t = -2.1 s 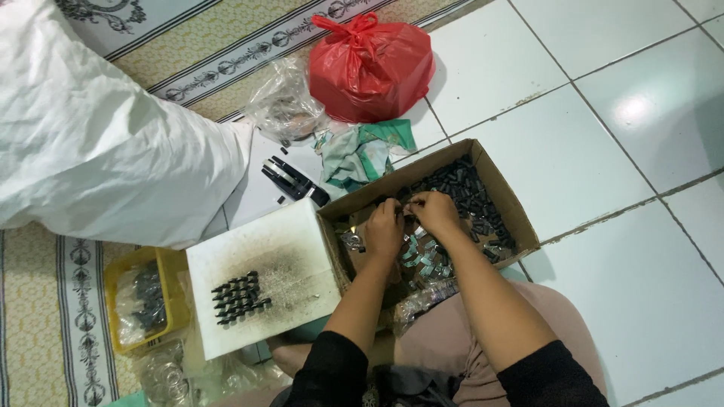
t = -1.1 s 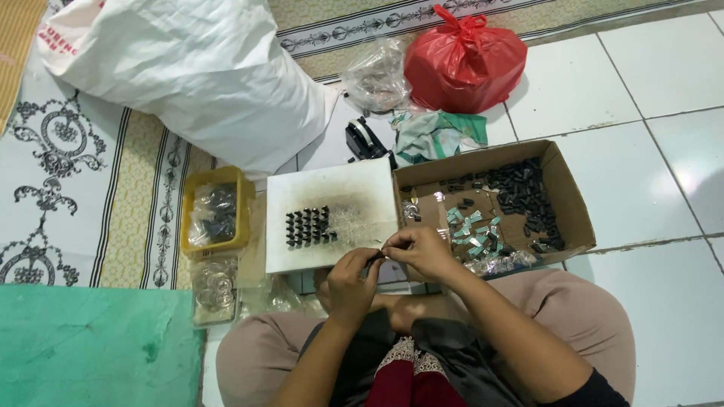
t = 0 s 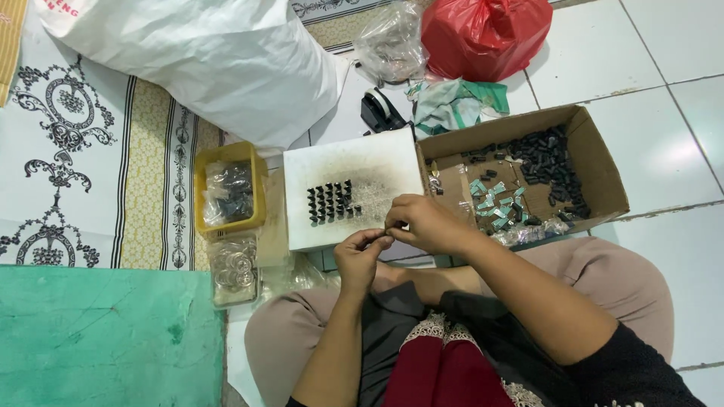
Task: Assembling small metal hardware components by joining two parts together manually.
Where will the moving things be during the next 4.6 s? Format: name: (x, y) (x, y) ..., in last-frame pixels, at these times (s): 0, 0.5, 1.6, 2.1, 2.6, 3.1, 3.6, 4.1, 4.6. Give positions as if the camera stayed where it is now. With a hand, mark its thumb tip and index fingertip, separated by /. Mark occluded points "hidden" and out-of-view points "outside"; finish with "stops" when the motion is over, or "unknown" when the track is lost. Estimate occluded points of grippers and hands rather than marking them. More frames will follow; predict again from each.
small black hardware clip: (385, 233) (359, 211) (357, 199) stops
left hand: (391, 238)/(384, 231) (359, 219)/(352, 209) (349, 215)/(342, 194) (350, 214)/(343, 195) (351, 213)/(344, 195) (386, 215)/(388, 198) (480, 205)/(491, 194) (529, 175)/(528, 170) (527, 171)/(524, 166)
right hand: (390, 232)/(393, 229) (363, 213)/(361, 207) (364, 203)/(361, 195) (363, 200)/(361, 194) (365, 202)/(362, 194) (438, 188)/(434, 182) (539, 178)/(540, 174) (556, 163)/(546, 162) (557, 162)/(548, 163)

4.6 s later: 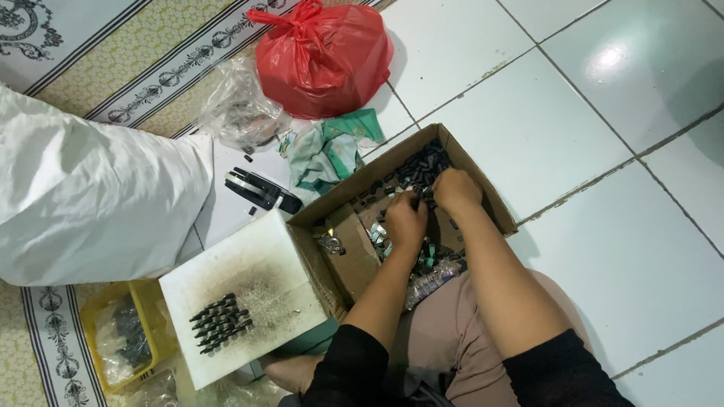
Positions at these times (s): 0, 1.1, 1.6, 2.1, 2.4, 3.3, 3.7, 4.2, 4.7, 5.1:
small black hardware clip: hidden (378, 243) (339, 285) (292, 345) (282, 365) (272, 341) (264, 339) (251, 309) (240, 305) (240, 305)
left hand: (419, 202)/(415, 198) (396, 242)/(387, 230) (351, 287)/(340, 279) (291, 356)/(295, 345) (283, 361)/(286, 350) (273, 343)/(275, 333) (264, 340)/(269, 330) (257, 341)/(263, 334) (263, 341)/(265, 333) (269, 339)/(268, 332)
right hand: (441, 189)/(435, 189) (429, 193)/(429, 196) (394, 218)/(394, 213) (291, 372)/(287, 367) (271, 385)/(266, 382) (265, 352)/(262, 348) (254, 352)/(251, 344) (253, 312)/(250, 305) (245, 308)/(242, 302) (247, 310)/(243, 302)

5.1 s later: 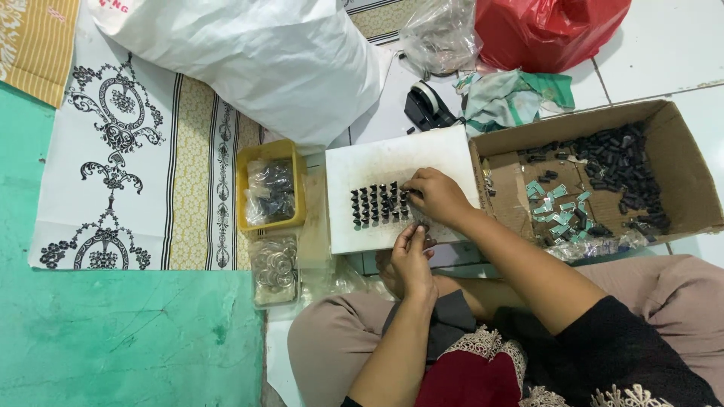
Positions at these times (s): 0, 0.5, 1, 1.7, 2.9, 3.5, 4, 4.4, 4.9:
small black hardware clip: hidden hidden hidden hidden (582, 170) (558, 186) (485, 239) (460, 254) (432, 250)
left hand: (422, 230)/(418, 226) (424, 230)/(420, 224) (463, 236)/(461, 229) (577, 185)/(575, 179) (593, 174)/(590, 164) (570, 193)/(560, 182) (486, 250)/(478, 235) (459, 262)/(450, 251) (432, 255)/(425, 246)
right hand: (412, 197)/(408, 190) (433, 196)/(424, 188) (622, 174)/(617, 162) (610, 170)/(609, 171) (622, 160)/(610, 160) (572, 186)/(563, 180) (500, 242)/(502, 232) (473, 258)/(473, 251) (439, 252)/(441, 250)

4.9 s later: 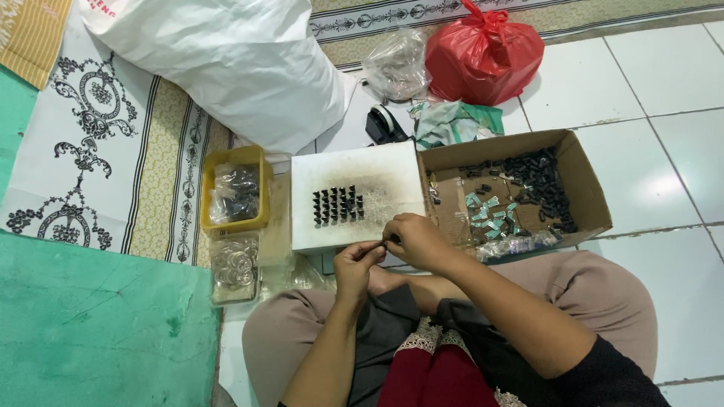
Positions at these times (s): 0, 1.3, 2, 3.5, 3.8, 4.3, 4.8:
small black hardware clip: (384, 243) (360, 188) stops
small black hardware clip: hidden hidden hidden hidden hidden (502, 193) (475, 215)
left hand: (384, 248)/(378, 241) (394, 235)/(389, 229) (397, 234)/(394, 228) (516, 197)/(512, 193) (518, 200)/(515, 195) (512, 193)/(510, 186) (480, 220)/(477, 217)
right hand: (388, 241)/(390, 239) (365, 191)/(363, 187) (388, 192)/(383, 184) (543, 182)/(533, 179) (543, 183)/(536, 180) (512, 194)/(510, 191) (483, 216)/(479, 212)

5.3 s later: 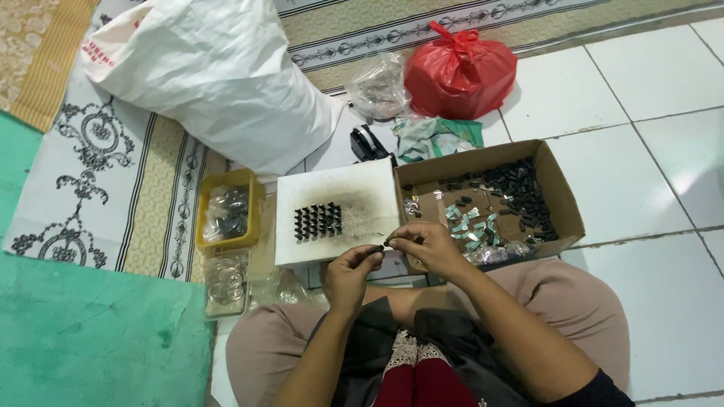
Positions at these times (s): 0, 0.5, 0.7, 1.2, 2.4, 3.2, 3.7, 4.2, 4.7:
small black hardware clip: (381, 248) (366, 251) (365, 252) (345, 231) (337, 200) stops
left hand: (382, 255)/(377, 248) (367, 256)/(363, 250) (366, 257)/(362, 251) (343, 237)/(342, 230) (371, 242)/(368, 238) (371, 244)/(368, 239) (335, 244)/(332, 237) (256, 271)/(246, 268) (239, 266)/(231, 266)
right hand: (392, 242)/(390, 238) (370, 248)/(369, 245) (367, 250)/(368, 248) (351, 233)/(351, 227) (342, 201)/(342, 197) (358, 200)/(354, 190) (339, 220)/(334, 210) (267, 273)/(262, 267) (263, 270)/(262, 268)

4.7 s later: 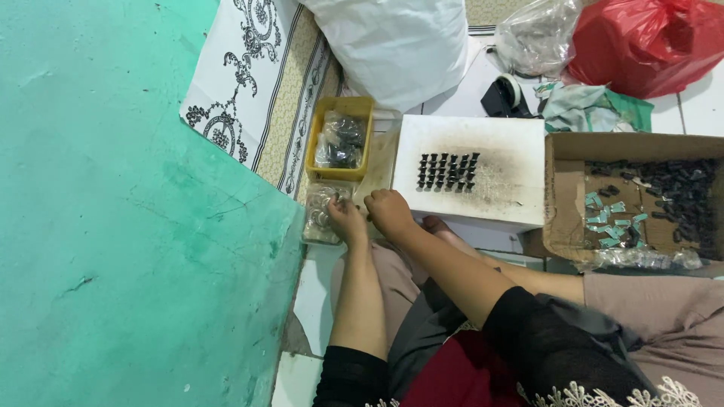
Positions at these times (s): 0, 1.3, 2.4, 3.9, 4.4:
small clear plastic bag: (360, 208) (493, 288) (492, 256) (445, 215) (443, 215)
left hand: (348, 198)/(337, 196) (518, 272)/(497, 288) (493, 267)/(487, 259) (442, 217)/(444, 206) (443, 216)/(443, 200)
right hand: (371, 208)/(372, 206) (486, 297)/(493, 294) (504, 272)/(510, 241) (467, 195)/(466, 140) (470, 188)/(468, 165)

